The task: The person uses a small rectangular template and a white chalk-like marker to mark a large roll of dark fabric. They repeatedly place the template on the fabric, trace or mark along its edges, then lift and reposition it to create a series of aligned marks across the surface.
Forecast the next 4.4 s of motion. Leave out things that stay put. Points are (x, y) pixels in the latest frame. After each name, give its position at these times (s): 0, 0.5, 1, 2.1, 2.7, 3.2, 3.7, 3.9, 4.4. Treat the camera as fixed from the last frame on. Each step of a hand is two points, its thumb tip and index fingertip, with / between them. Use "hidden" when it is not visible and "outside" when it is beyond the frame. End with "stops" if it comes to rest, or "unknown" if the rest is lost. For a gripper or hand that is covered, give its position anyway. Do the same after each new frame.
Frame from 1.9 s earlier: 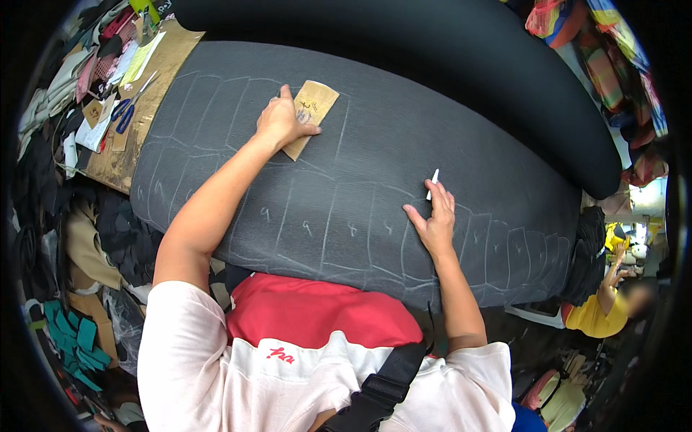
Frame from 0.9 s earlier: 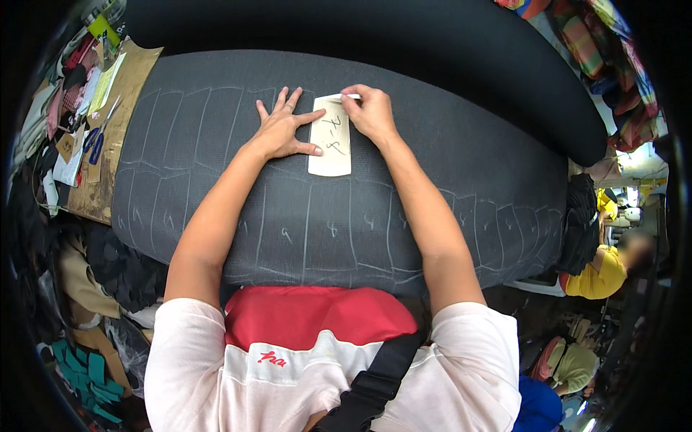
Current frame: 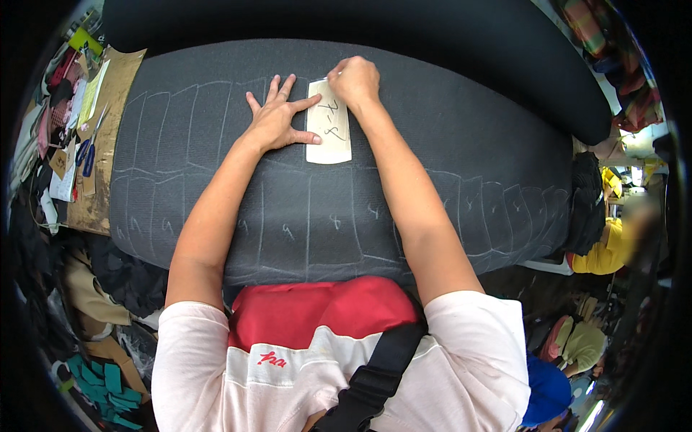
cardboard template marked 7-8: (328, 122) (327, 122) (328, 119) (329, 120) (329, 120) (331, 123) (378, 84) (370, 113) (367, 125)
white chalk marker: (330, 78) (325, 115) (319, 162) hidden hidden (351, 78) (404, 99) (400, 105) (393, 97)
left hand: (316, 149)/(316, 99) (316, 149)/(315, 99) (315, 147)/(314, 98) (317, 150)/(314, 100) (316, 148)/(314, 100) (315, 113)/(314, 85) (370, 122)/(382, 115) (365, 154)/(373, 131) (358, 153)/(354, 109)
right hand: (331, 72)/(336, 71) (346, 94)/(349, 95) (320, 161)/(321, 157) (277, 407)/(249, 391) (310, 412)/(274, 388) (337, 87)/(337, 72) (417, 105)/(405, 93) (381, 123)/(394, 100) (391, 95)/(388, 93)

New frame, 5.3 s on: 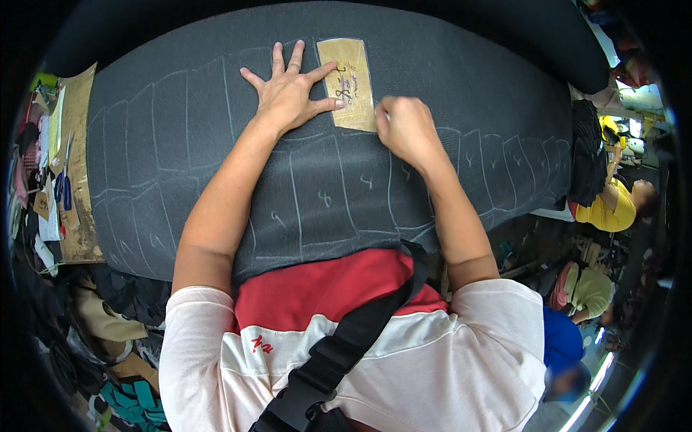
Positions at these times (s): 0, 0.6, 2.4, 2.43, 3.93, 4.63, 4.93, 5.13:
cardboard template marked 7-8: (348, 84) (347, 80) (315, 108) (315, 108) (202, 110) (124, 192) stops
white chalk marker: (384, 110) (396, 118) (255, 8) (255, 10) (356, 74) hidden hidden hidden
left hand: (339, 108)/(330, 65) (340, 104)/(329, 62) (258, 20)/(260, 6) (255, 20)/(258, 6) (241, 117)/(224, 91) (142, 175)/(126, 171) stops
right hand: (382, 109)/(384, 111) (381, 115)/(381, 111) (272, 9)/(265, 11) (270, 14)/(263, 17) (351, 73)/(351, 68) (261, 95)/(265, 92) (217, 112)/(220, 104) (183, 118)/(186, 107)

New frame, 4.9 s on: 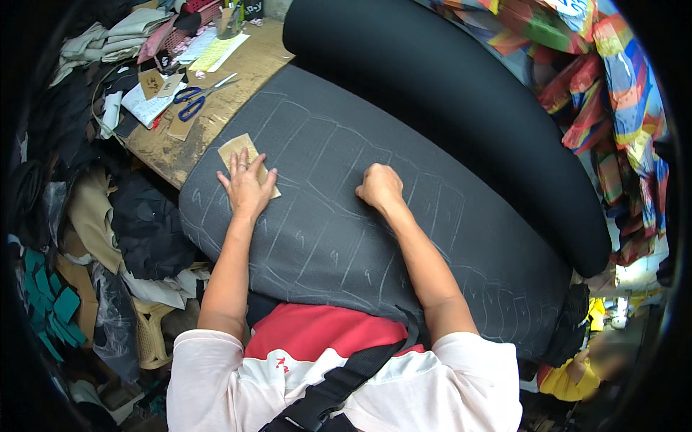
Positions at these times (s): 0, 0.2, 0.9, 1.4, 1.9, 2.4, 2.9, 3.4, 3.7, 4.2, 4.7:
cardboard template marked 7-8: (248, 164) (248, 167) (247, 168) (235, 169) (180, 66) (206, 59) (206, 59) (206, 59) (206, 59) hidden hidden
cardboard template marked 5-6: (151, 83) (151, 83) (151, 83) (151, 83) (151, 83) (151, 83) (151, 83) (133, 88) (266, 86) (258, 92) (245, 66)
white chalk marker: hidden hidden hidden hidden (308, 176) (319, 173) (311, 184) (294, 168) (327, 170) hidden hidden
large roll of dark fabric: (368, 211) (368, 211) (368, 211) (368, 211) (368, 211) (368, 211) (368, 211) (368, 211) (368, 211) (386, 232) (387, 227)
plain brown cardboard template: (182, 125) (182, 125) (182, 125) (182, 125) (182, 125) (169, 131) (195, 59) (182, 79) (182, 79) hidden hidden
left hand: (273, 173)/(261, 157) (274, 174)/(263, 158) (269, 172)/(253, 158) (249, 176)/(240, 165) (186, 83)/(175, 75) (164, 134)/(160, 132) (151, 75)/(142, 91) (152, 81)/(157, 85) (250, 101)/(243, 104) (252, 92)/(236, 99) (238, 71)/(224, 79)
right hand: (360, 181)/(364, 178) (337, 164)/(342, 159) (282, 136)/(287, 132) (273, 143)/(278, 143) (297, 168)/(300, 167) (307, 168)/(309, 168) (304, 179)/(307, 177) (290, 167)/(292, 159) (332, 170)/(333, 156) (496, 270)/(508, 276) (482, 260)/(499, 266)

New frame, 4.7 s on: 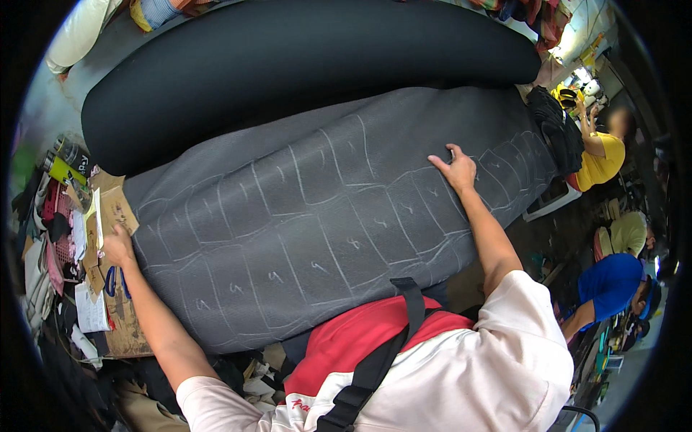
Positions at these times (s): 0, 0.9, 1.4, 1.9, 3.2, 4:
cardboard template marked 5-6: (118, 214) (149, 152) (216, 126) (210, 365) hidden (344, 200)
white chalk marker: hidden hidden (434, 81) hidden hidden (355, 125)
large roll of dark fabric: (335, 205) (359, 207) (361, 204) (347, 209) (335, 205) (350, 195)
left hand: (116, 223)/(116, 238) (146, 180)/(155, 173) (218, 149)/(230, 148) (210, 359)/(221, 348) (213, 329)/(218, 321) (340, 227)/(320, 234)
right hand: (430, 158)/(449, 147) (450, 80)/(437, 100) (414, 70)/(423, 79) (484, 235)/(473, 250) (482, 213)/(478, 212) (352, 121)/(340, 117)

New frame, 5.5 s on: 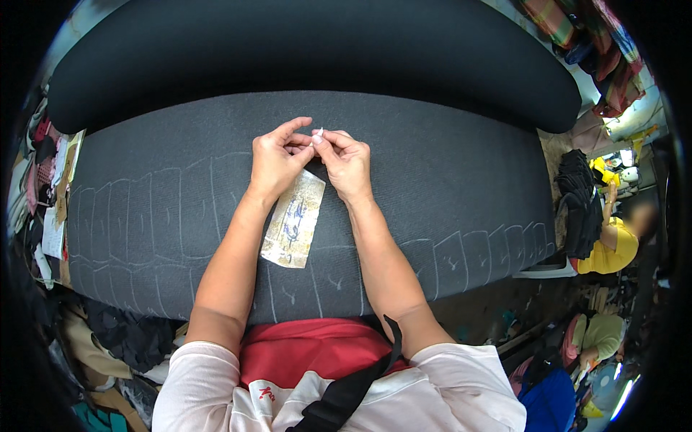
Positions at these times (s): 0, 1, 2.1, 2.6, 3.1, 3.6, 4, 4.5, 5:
cardboard template marked 5-6: (293, 219) (293, 219) (293, 219) (293, 219) (293, 219) (293, 219) (291, 217) (273, 194) (290, 190)
white chalk marker: (318, 136) (307, 146) (276, 125) (224, 117) (232, 119) (272, 130) (365, 110) (281, 188) (321, 200)
left hand: (313, 145)/(309, 120) (309, 146)/(307, 135) (268, 123)/(270, 114) (221, 116)/(217, 111) (226, 118)/(226, 108) (265, 128)/(268, 123) (291, 222)/(298, 182) (242, 165)/(235, 142) (281, 215)/(268, 155)
right hand: (314, 140)/(312, 132) (315, 141)/(310, 144) (318, 150)/(313, 155) (233, 174)/(232, 178) (163, 232)/(146, 219) (278, 140)/(275, 120) (370, 108)/(359, 102) (267, 219)/(277, 191) (302, 211)/(309, 184)

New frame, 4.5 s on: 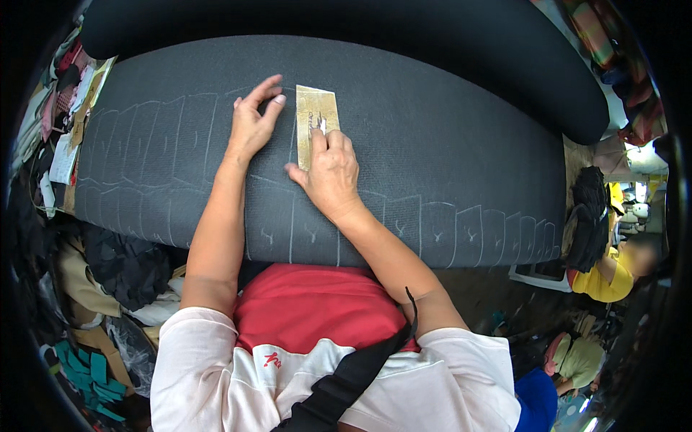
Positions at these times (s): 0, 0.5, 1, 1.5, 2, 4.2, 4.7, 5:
cardboard template marked 5-6: (317, 127) (334, 127) (318, 133) (317, 136) (316, 139) hidden (360, 140) (370, 140)
white chalk marker: (322, 126) (359, 144) (348, 147) (346, 98) (356, 88) (391, 100) (355, 187) (430, 186)
left hand: (284, 100)/(281, 78) (315, 154)/(312, 95) (312, 167)/(313, 101) unknown
right hand: (301, 155)/(318, 128) (339, 152)/(350, 127) (332, 156)/(339, 129) (336, 95)/(336, 92) (352, 84)/(355, 86) (387, 97)/(385, 97) (357, 190)/(359, 187) (428, 184)/(430, 181)

